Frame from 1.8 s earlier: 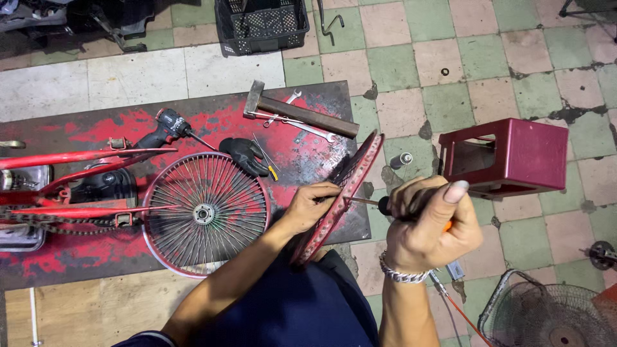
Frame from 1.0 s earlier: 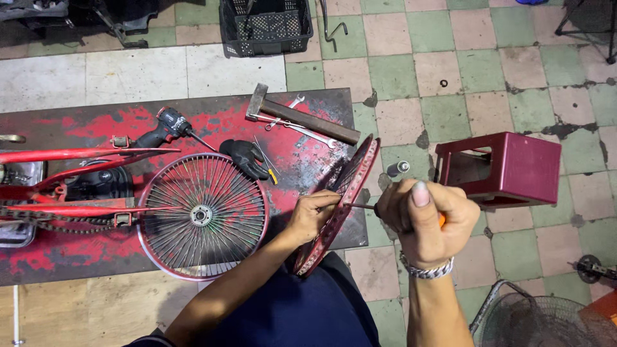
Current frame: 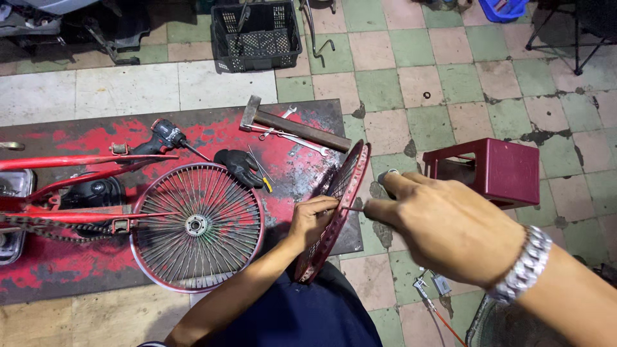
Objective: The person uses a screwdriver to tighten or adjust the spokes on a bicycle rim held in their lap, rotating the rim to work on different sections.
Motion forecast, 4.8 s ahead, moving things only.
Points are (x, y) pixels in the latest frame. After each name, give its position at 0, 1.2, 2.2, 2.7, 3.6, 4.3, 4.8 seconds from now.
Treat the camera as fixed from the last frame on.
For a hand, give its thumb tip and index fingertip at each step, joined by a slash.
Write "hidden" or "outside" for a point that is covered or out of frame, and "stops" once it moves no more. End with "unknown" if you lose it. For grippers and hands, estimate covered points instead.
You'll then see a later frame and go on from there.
black and orange screwdriver: (376, 207) (391, 194) (380, 195) (377, 223) (360, 231) stops
left hand: (335, 211)/(339, 203) (330, 205)/(335, 195) (335, 206)/(338, 196) (337, 199)/(338, 191) (340, 202)/(344, 196) (337, 200)/(338, 193) (335, 201)/(336, 193)
right hand: (399, 218)/(363, 202) (381, 204)/(411, 181) (386, 205)/(366, 168) (367, 234)/(371, 224) (342, 223)/(347, 218) (337, 223)/(342, 216) (336, 225)/(340, 218)

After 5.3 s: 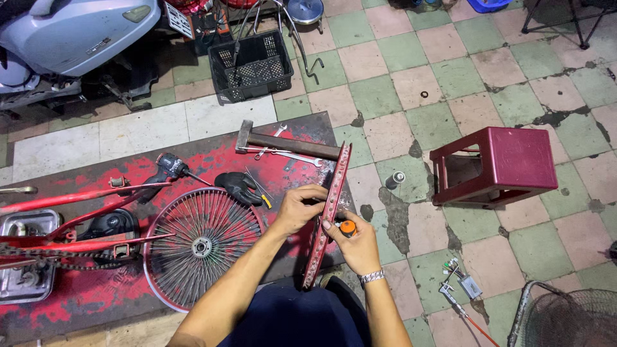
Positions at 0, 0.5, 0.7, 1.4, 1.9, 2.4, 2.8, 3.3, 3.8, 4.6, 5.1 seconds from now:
red spoked bicycle wheel: (325, 215) (325, 216) (325, 217) (326, 216) (327, 217) (331, 218) (334, 220) (341, 221) stops
left hand: (327, 205)/(328, 197) (327, 206)/(328, 196) (327, 204)/(329, 194) (324, 207)/(328, 199) (323, 209)/(326, 202) (329, 207)/(332, 192) (337, 204)/(336, 194) (342, 205)/(341, 190) (336, 210)/(338, 196) stops
right hand: (323, 224)/(330, 220) (325, 224)/(331, 220) (324, 225)/(329, 219) (323, 225)/(338, 210) (324, 227)/(335, 209) (329, 226)/(340, 205) (330, 227)/(342, 205) (333, 228)/(342, 206) stops

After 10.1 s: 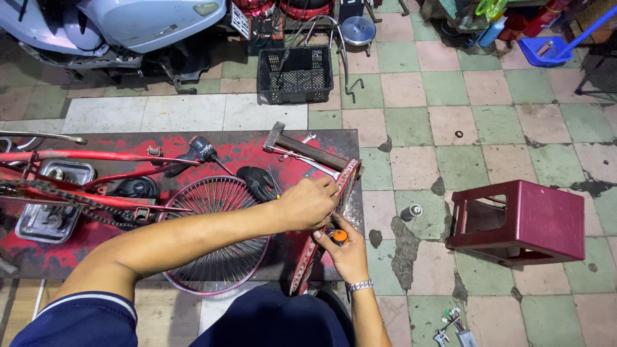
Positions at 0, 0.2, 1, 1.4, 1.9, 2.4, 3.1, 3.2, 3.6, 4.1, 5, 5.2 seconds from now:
red spoked bicycle wheel: (325, 227) (325, 227) (326, 226) (325, 226) (325, 226) (325, 226) (325, 222) (328, 220) (324, 215) (325, 216) (319, 215) (317, 212)
black and orange screwdriver: (338, 236) (339, 236) (339, 235) (340, 235) (340, 235) (338, 235) (343, 236) (346, 238) (343, 253) (348, 246) (377, 235) (360, 221)
left hand: (325, 216)/(327, 203) (324, 217)/(327, 203) (327, 215)/(330, 201) (326, 216)/(329, 203) (326, 216)/(329, 202) (325, 215)/(326, 203) (301, 184)/(299, 180) (296, 189)/(296, 185) (293, 204)/(292, 201) (303, 212)/(302, 208) (319, 227)/(323, 212) (317, 226)/(322, 213)
right hand: (316, 235)/(331, 214) (317, 235)/(331, 215) (317, 235)/(331, 213) (317, 235)/(332, 213) (317, 236)/(331, 214) (316, 235)/(330, 214) (321, 234)/(333, 216) (324, 234)/(336, 216) (323, 250)/(336, 231) (325, 241)/(335, 222) (431, 246)/(413, 251) (405, 219)/(385, 237)

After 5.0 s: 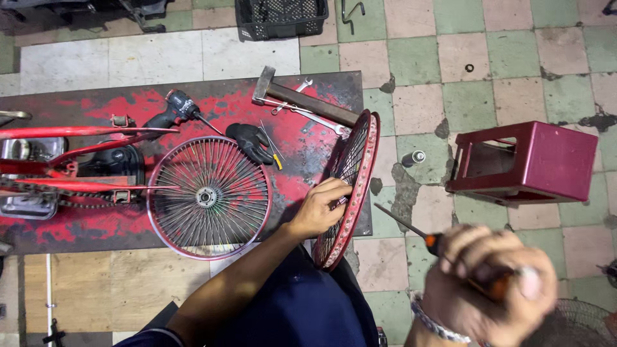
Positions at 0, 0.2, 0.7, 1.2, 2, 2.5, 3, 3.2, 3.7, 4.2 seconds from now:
red spoked bicycle wheel: (347, 191) (346, 187) (344, 184) (345, 186) (343, 184) (343, 182) (347, 177) (347, 178) (349, 176) (345, 179)
black and orange screwdriver: (445, 248) (424, 230) (415, 221) (407, 196) (392, 198) (388, 193) (394, 198) (398, 197) (397, 197) (405, 211)
right hand: (528, 276)/(495, 272) (493, 241)/(457, 251) (478, 235)/(445, 242) (415, 203)/(409, 207) (421, 174)/(403, 205) (399, 188)/(395, 213) (406, 189)/(399, 208) (412, 196)/(409, 216) (409, 217)/(423, 226) (408, 233)/(432, 230)

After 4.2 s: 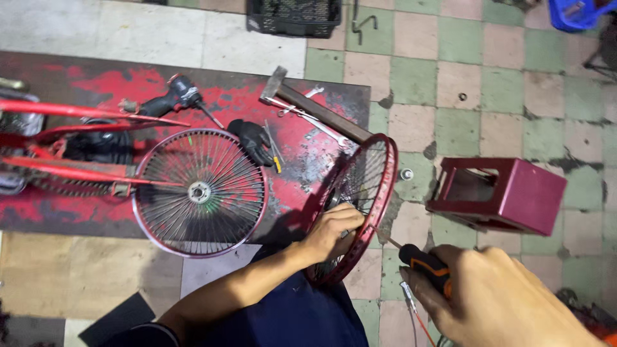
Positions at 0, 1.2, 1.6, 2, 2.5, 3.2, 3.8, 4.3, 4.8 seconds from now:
red spoked bicycle wheel: (351, 208) (348, 206) (352, 210) (350, 211) (345, 213) (347, 211) (348, 210) (342, 208) (337, 203)
black and orange screwdriver: (416, 260) (413, 267) (418, 269) (416, 273) (413, 266) (415, 283) (406, 277) (401, 267) (390, 273)
left hand: (357, 237)/(364, 225) (359, 231)/(359, 227) (361, 238)/(366, 233) (362, 238)/(367, 233) (360, 241)/(362, 235) (355, 239)/(356, 232) (356, 238)/(358, 232) (351, 239)/(350, 232) (345, 238)/(350, 231)
right hand: (419, 286)/(440, 284) (422, 300)/(431, 290) (431, 302)/(444, 285) (450, 327)/(437, 264) (429, 294)/(438, 273) (434, 323)/(430, 271) (419, 315)/(425, 277) (399, 288)/(407, 267) (388, 295)/(398, 283)

